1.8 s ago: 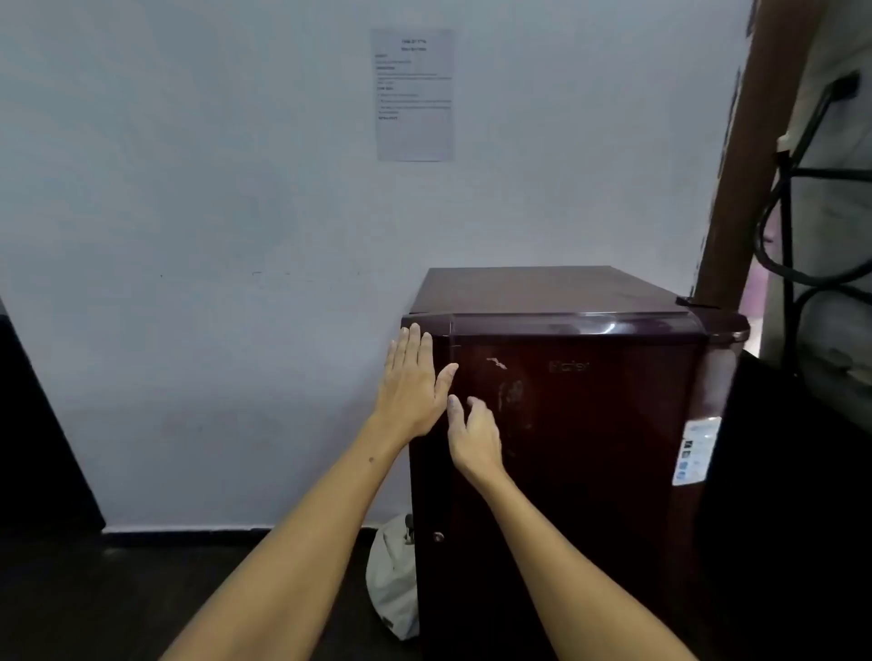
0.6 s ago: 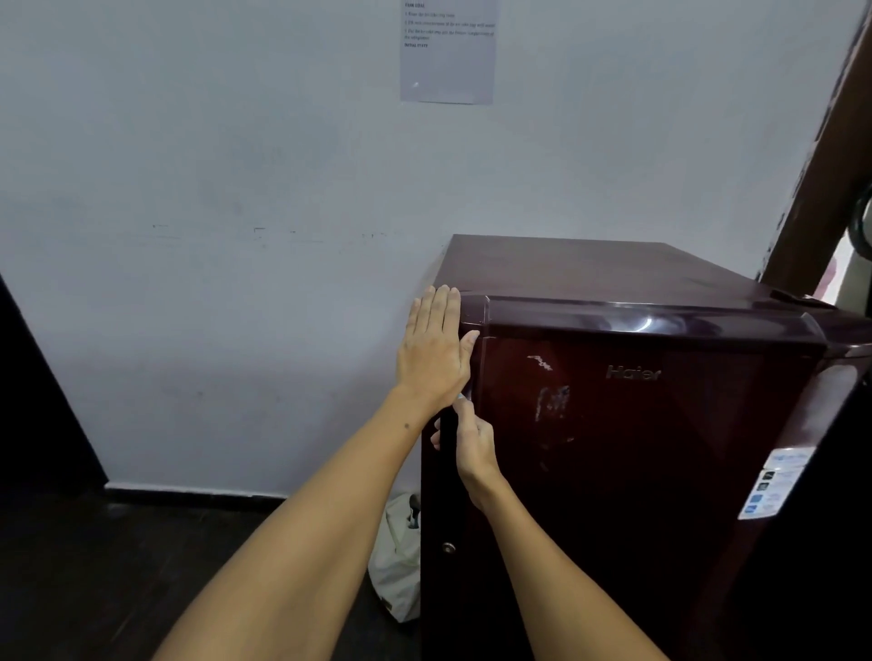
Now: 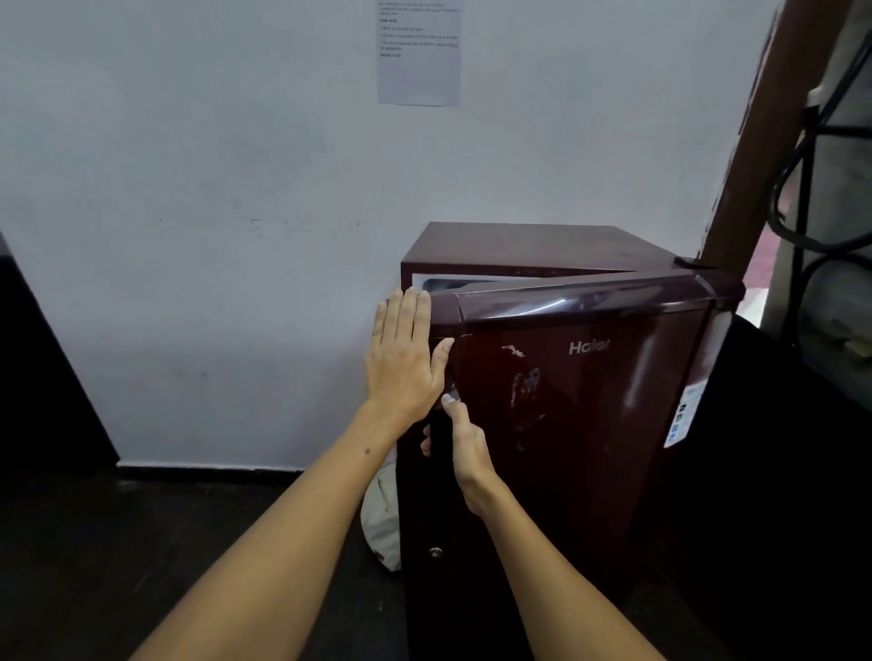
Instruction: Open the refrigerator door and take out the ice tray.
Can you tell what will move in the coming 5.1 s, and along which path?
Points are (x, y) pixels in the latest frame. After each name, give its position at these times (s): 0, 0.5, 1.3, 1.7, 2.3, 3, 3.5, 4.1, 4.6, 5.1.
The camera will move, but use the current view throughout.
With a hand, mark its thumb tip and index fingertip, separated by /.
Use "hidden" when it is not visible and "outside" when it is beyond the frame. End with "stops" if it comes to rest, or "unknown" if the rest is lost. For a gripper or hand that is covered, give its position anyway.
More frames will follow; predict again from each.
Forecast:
maroon refrigerator door: (559, 463) (632, 565) (817, 638) outside outside stops
left hand: (446, 334)/(420, 296) (567, 425)/(503, 366) outside (756, 523)/(727, 462) (774, 544)/(775, 482) outside outside/(855, 479) (512, 357)/(498, 355) (481, 308)/(472, 308) (479, 317)/(472, 311)
right hand: (444, 397)/(418, 427) (569, 503)/(531, 529) outside outside (782, 581)/(859, 578) outside outside (612, 332)/(604, 350) (563, 298)/(567, 301) (556, 310)/(563, 308)

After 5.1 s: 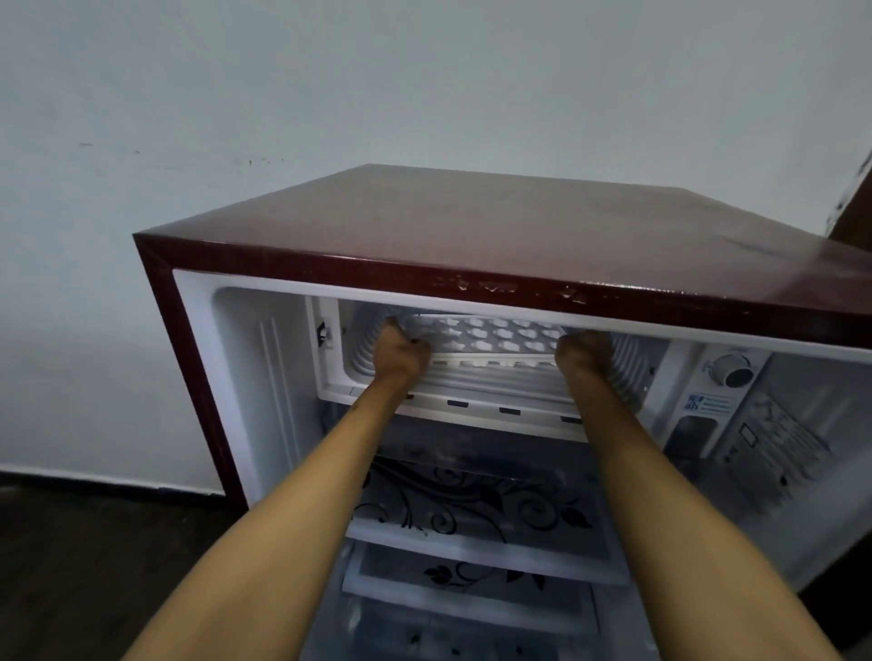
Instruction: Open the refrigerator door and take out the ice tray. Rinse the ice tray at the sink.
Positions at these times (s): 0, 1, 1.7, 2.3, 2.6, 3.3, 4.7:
white plastic ice tray: (488, 339) outside hidden hidden hidden hidden hidden
left hand: (417, 345)/(408, 330) outside unknown
right hand: (565, 337)/(578, 330) outside unknown

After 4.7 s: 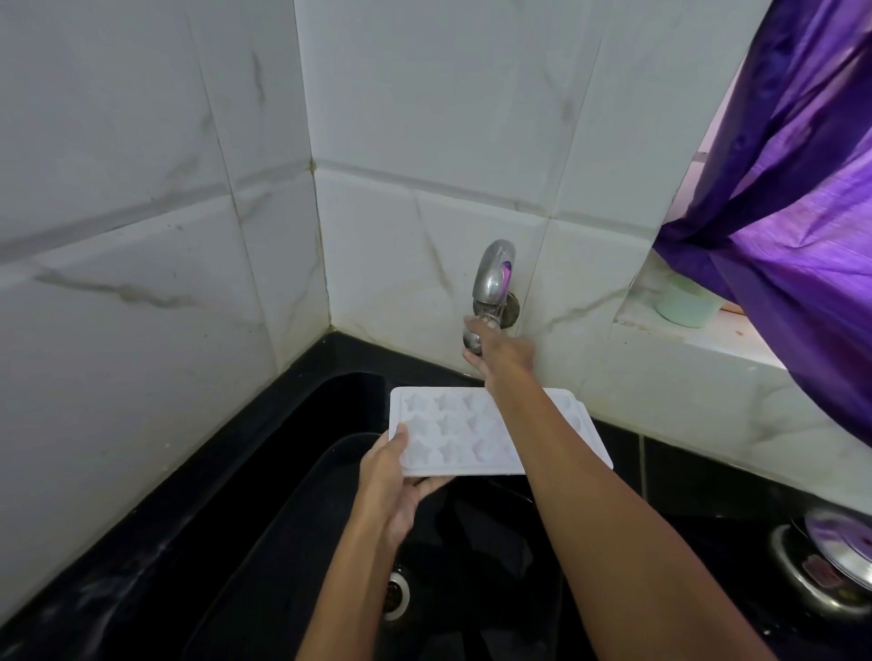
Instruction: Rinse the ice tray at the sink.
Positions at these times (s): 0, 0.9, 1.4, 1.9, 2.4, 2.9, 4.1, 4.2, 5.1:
white plastic ice tray: (493, 432) (475, 480) (465, 490) (483, 488) (473, 491) (462, 488) (439, 464) (444, 467) (468, 529)
left hand: (408, 424)/(424, 418) (380, 473)/(398, 466) (371, 484)/(388, 477) (390, 487)/(407, 481) (384, 482)/(396, 470) (390, 476)/(411, 468) (358, 457)/(377, 443) (365, 458)/(383, 444) (376, 481)/(388, 487)
right hand: (460, 318)/(481, 331) (486, 451)/(542, 430) (463, 475)/(518, 446) (430, 482)/(470, 441) (449, 476)/(483, 441) (491, 530)/(480, 518) (460, 447)/(496, 421) (466, 447)/(510, 429) (488, 494)/(539, 474)

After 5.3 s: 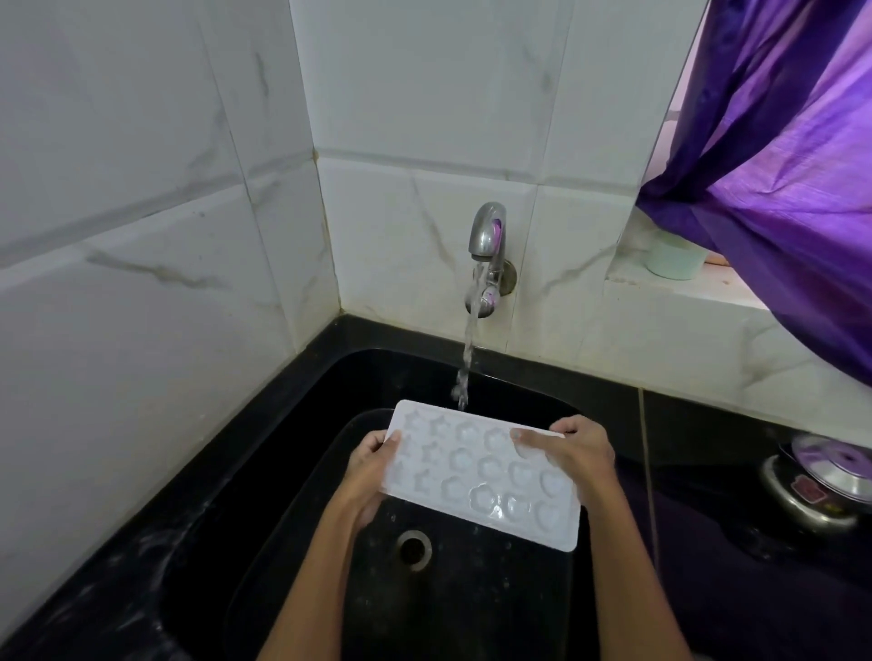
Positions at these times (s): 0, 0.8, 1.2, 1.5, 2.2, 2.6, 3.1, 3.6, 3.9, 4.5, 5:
white plastic ice tray: (481, 472) (544, 427) (512, 422) (481, 421) (414, 422) (398, 416) (450, 403) (459, 404) (452, 409) (454, 455) (458, 531)
left hand: (398, 436)/(404, 444) (462, 390)/(471, 398) (430, 396)/(438, 402) (397, 405)/(413, 405) (326, 419)/(338, 418) (313, 415)/(324, 416) (366, 398)/(377, 398) (377, 397)/(391, 395) (368, 404)/(381, 403) (347, 449)/(362, 445) (347, 528)/(370, 522)
right hand: (513, 431)/(545, 432) (635, 432)/(640, 431) (605, 423)/(615, 418) (572, 418)/(582, 411) (496, 401)/(507, 397) (478, 393)/(488, 389) (512, 332)/(540, 323) (473, 283)/(478, 304) (476, 282)/(477, 298) (551, 394)/(549, 443) (576, 497)/(558, 528)

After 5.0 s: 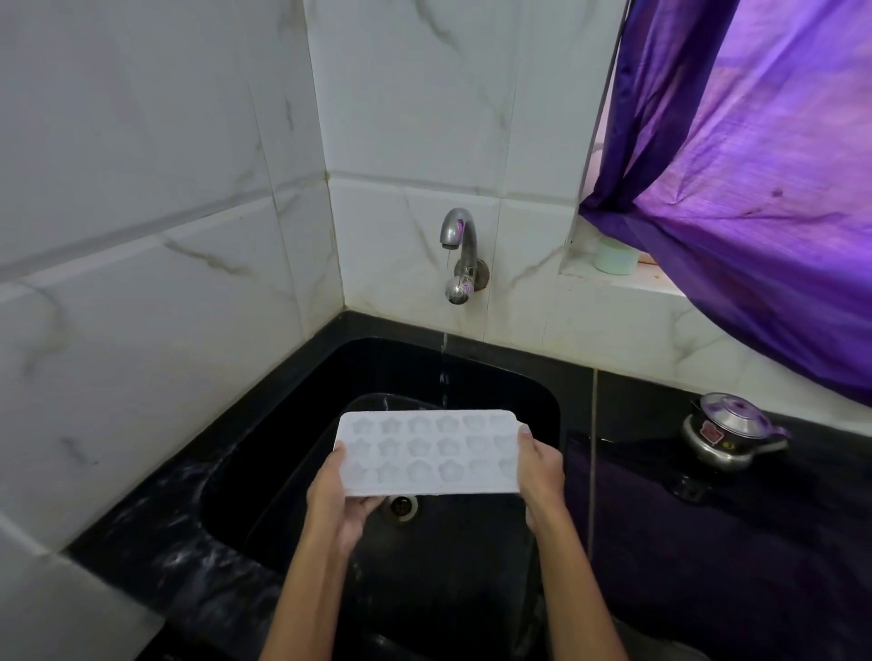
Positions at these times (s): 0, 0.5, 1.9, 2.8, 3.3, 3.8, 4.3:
white plastic ice tray: (431, 451) (435, 462) (452, 460) (444, 452) stops
left hand: (346, 443)/(364, 443) (344, 448)/(368, 462) (356, 446)/(389, 458) (348, 441)/(381, 452) stops
right hand: (521, 427)/(510, 456) (531, 429)/(524, 467) (535, 444)/(513, 439) (531, 431)/(507, 421) (510, 438)/(479, 422) (497, 443)/(480, 431) (500, 437)/(482, 424)

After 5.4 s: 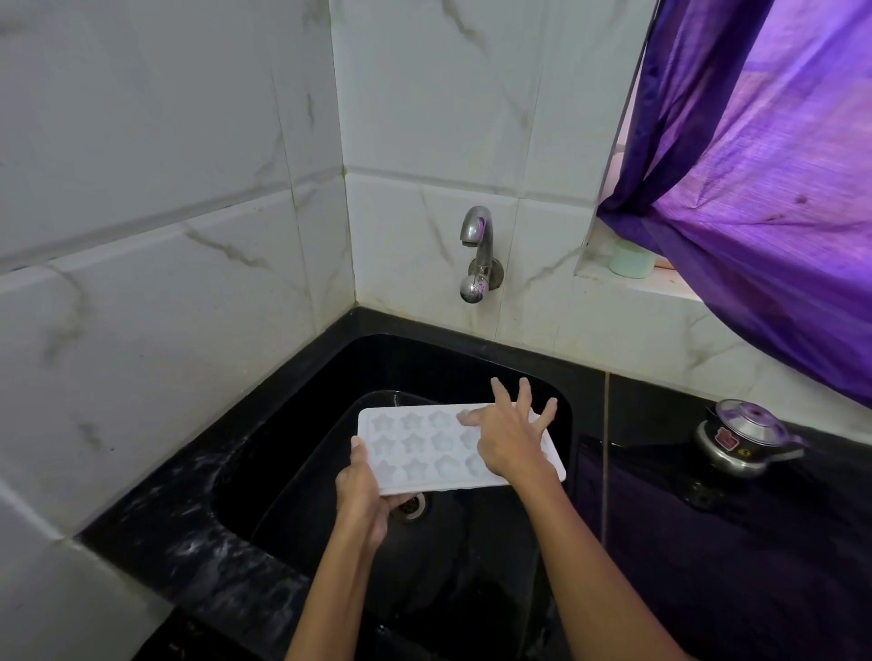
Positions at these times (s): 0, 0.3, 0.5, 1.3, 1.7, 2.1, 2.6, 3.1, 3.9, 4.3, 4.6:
white plastic ice tray: (459, 446) (460, 451) (456, 452) (451, 454) (453, 452) (454, 456) (456, 458) (456, 463) stops
left hand: (360, 435)/(394, 444) (361, 438)/(393, 449) (357, 440)/(391, 451) (350, 442)/(386, 451) (352, 443)/(387, 450) (350, 446)/(384, 453) (350, 449)/(385, 456) (347, 454)/(384, 461) (343, 464)/(381, 470) stops
right hand: (505, 438)/(457, 410) (493, 441)/(463, 424) (496, 439)/(458, 417) (494, 436)/(458, 413) (476, 438)/(427, 418) (475, 440)/(432, 422) (478, 443)/(428, 421) (479, 445)/(429, 424) (438, 450)/(403, 442) (434, 449)/(402, 435) (431, 452)/(401, 436)

